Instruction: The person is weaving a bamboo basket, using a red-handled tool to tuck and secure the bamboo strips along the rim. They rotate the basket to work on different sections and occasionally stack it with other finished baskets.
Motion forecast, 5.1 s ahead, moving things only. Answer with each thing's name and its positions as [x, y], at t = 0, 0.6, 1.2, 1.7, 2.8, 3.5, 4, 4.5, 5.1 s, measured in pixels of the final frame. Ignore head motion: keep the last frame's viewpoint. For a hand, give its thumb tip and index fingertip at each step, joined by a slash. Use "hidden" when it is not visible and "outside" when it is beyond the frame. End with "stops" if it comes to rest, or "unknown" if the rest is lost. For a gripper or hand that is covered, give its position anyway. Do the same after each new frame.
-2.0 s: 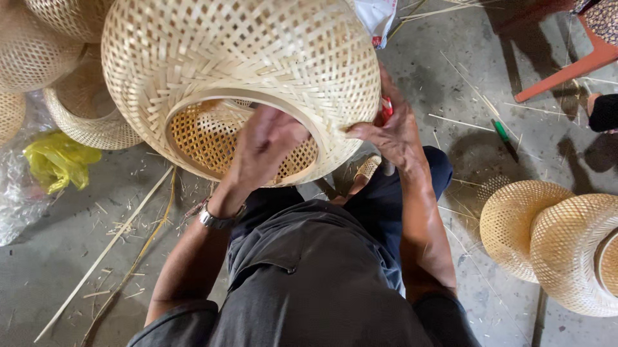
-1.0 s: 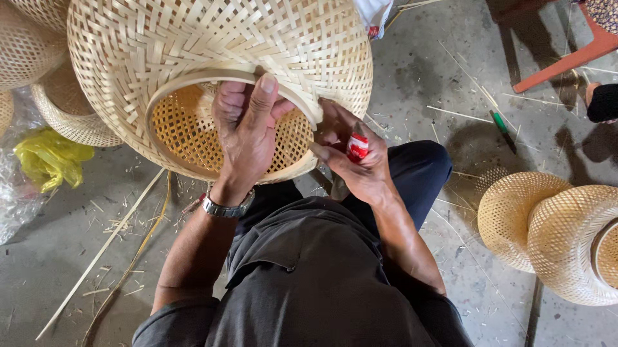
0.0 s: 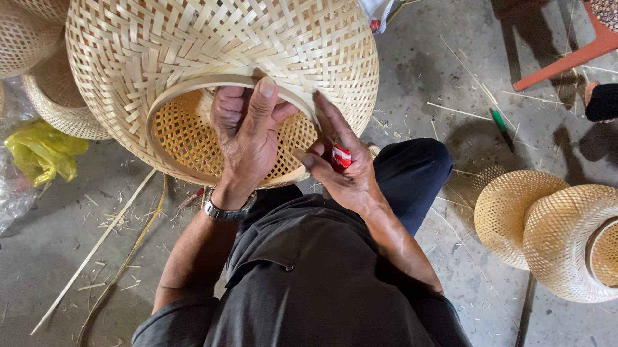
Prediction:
large woven bamboo basket: [222, 72] [210, 64] [204, 51] [199, 62] [259, 66] [224, 52] [252, 56] [240, 56] [293, 67]
red-handled knife: [342, 159] [387, 139] [388, 117] [356, 111] [401, 121] [394, 111] [389, 131] [374, 164] [377, 172]
left hand: [263, 88]/[268, 74] [238, 64]/[245, 62] [257, 65]/[267, 51] [276, 73]/[280, 69] [250, 79]/[257, 52] [315, 103]/[315, 93] [329, 127]/[326, 89] [295, 55]/[297, 36] [323, 90]/[310, 93]
right hand: [305, 160]/[324, 101] [354, 125]/[363, 93] [348, 103]/[388, 62] [321, 107]/[356, 50] [362, 129]/[391, 63] [359, 117]/[396, 52] [358, 134]/[382, 74] [355, 153]/[360, 129] [378, 151]/[369, 157]

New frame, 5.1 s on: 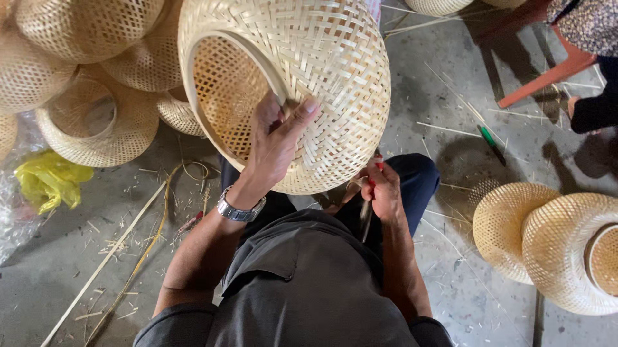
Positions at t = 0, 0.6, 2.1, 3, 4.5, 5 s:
large woven bamboo basket: [286, 87] [264, 72] [272, 76] [280, 68] [210, 44] [197, 46]
red-handled knife: [373, 183] [386, 170] [363, 182] hidden [352, 150] [379, 174]
left hand: [313, 105]/[303, 109] [336, 129]/[323, 101] [333, 128]/[321, 113] [299, 123]/[298, 109] [316, 133]/[298, 115] [310, 124]/[291, 105]
right hand: [372, 162]/[364, 169] [363, 145]/[375, 132] [354, 155]/[360, 148] [391, 160]/[395, 131] [344, 151]/[361, 107] [341, 141]/[345, 109]

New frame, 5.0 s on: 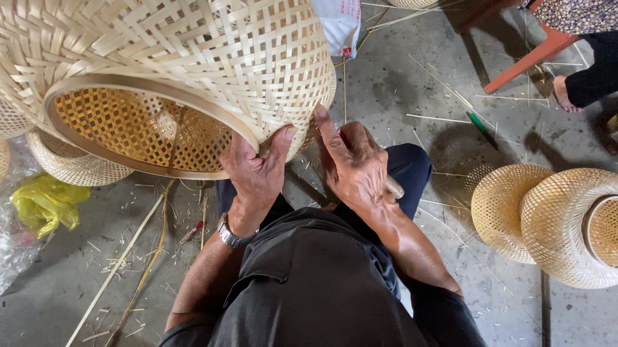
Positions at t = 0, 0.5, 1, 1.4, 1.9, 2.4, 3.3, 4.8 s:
large woven bamboo basket: [169, 63] [164, 62] [219, 68] [235, 67] [224, 66] [212, 67] [200, 78] [193, 95]
red-handled knife: [362, 169] [354, 136] [335, 153] [327, 155] [327, 150] [335, 152] [348, 156] [339, 132]
left hand: [289, 127]/[269, 110] [279, 121]/[263, 105] [268, 127]/[263, 118] [251, 127]/[248, 108] [260, 129]/[248, 108] [255, 126]/[247, 109] [258, 127]/[251, 114] [285, 173]/[268, 160]
right hand: [323, 141]/[321, 109] [341, 129]/[354, 99] [324, 155]/[349, 106] [318, 162]/[348, 108] [315, 152]/[341, 96] [333, 139]/[338, 109] [322, 150]/[338, 110] [304, 134]/[317, 86]

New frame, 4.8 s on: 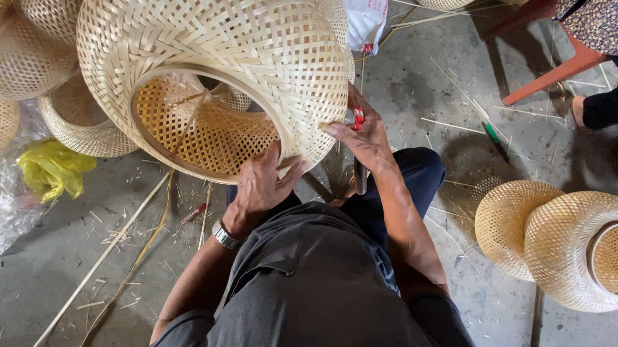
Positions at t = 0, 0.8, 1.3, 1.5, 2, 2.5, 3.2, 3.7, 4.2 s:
large woven bamboo basket: [214, 75] [219, 95] [227, 95] [223, 92] [214, 87] [212, 61] [235, 50] [246, 39] [241, 40]
red-handled knife: [359, 130] [396, 147] [375, 140] [369, 142] [359, 144] [374, 140] [356, 180] [350, 181] [368, 166]
left hand: [299, 166]/[283, 151] [271, 74]/[256, 42] [295, 73]/[275, 37] [295, 74]/[278, 37] [296, 73]/[280, 42] [323, 109]/[307, 67] [328, 126]/[308, 98] [330, 144]/[318, 134] [324, 149]/[317, 137]
right hand: [324, 128]/[342, 80] [346, 147]/[356, 109] [333, 163]/[325, 120] [330, 165]/[325, 123] [324, 164]/[323, 125] [352, 132]/[366, 92] [353, 153]/[344, 153] [346, 165]/[338, 163] [370, 147]/[357, 145]

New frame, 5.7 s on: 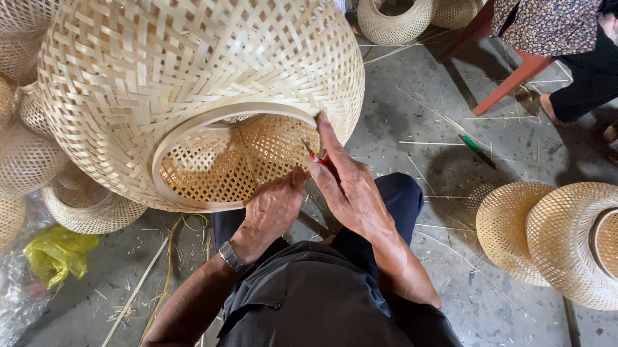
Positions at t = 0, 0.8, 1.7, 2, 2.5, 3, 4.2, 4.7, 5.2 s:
large woven bamboo basket: [201, 92] [282, 105] [229, 123] [215, 135] [223, 114] [219, 131] [214, 134] [201, 138] [196, 145]
red-handled knife: [322, 164] [338, 232] [347, 170] [356, 194] [345, 131] [336, 137] [337, 127] [347, 201] [319, 182]
left hand: [295, 183]/[295, 171] [282, 176]/[281, 148] [134, 200]/[159, 160] [146, 178]/[167, 138] [131, 172]/[148, 144] [146, 184]/[163, 163] [276, 172]/[263, 167] [279, 164]/[272, 153] [277, 164]/[268, 149]
right hand: [312, 167]/[328, 114] [324, 170]/[311, 168] [329, 160]/[332, 145] [381, 113]/[341, 118] [338, 102]/[332, 109] [321, 128]/[323, 131] [315, 118]/[312, 95] [351, 176]/[336, 180] [318, 184]/[315, 166]

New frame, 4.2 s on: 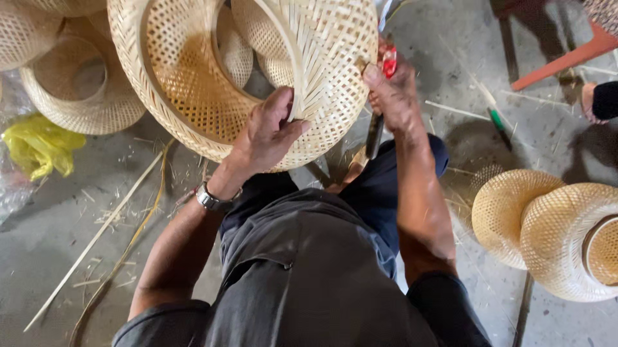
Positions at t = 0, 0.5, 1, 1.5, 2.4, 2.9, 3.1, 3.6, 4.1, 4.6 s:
large woven bamboo basket: [243, 60] [228, 61] [221, 68] [219, 69] [218, 69] [215, 68] [215, 70] [220, 71] [219, 71] [203, 70]
red-handled knife: [385, 85] [367, 169] [349, 144] [336, 128] [337, 124] [338, 122] [339, 120] [350, 110] [345, 110] [330, 125]
left hand: [306, 122]/[293, 113] [311, 113]/[306, 98] [309, 113]/[304, 93] [310, 117]/[305, 94] [310, 117]/[309, 87] [303, 118]/[306, 82] [304, 117]/[310, 88] [310, 115]/[312, 89] [305, 120]/[312, 91] [303, 114]/[302, 84]
right hand: [366, 68]/[365, 38] [379, 144]/[360, 144] [347, 146]/[350, 125] [331, 131]/[335, 112] [332, 131]/[328, 109] [330, 133]/[328, 118] [333, 125]/[329, 117] [342, 112]/[333, 108] [335, 116]/[336, 112] [320, 129]/[328, 124]

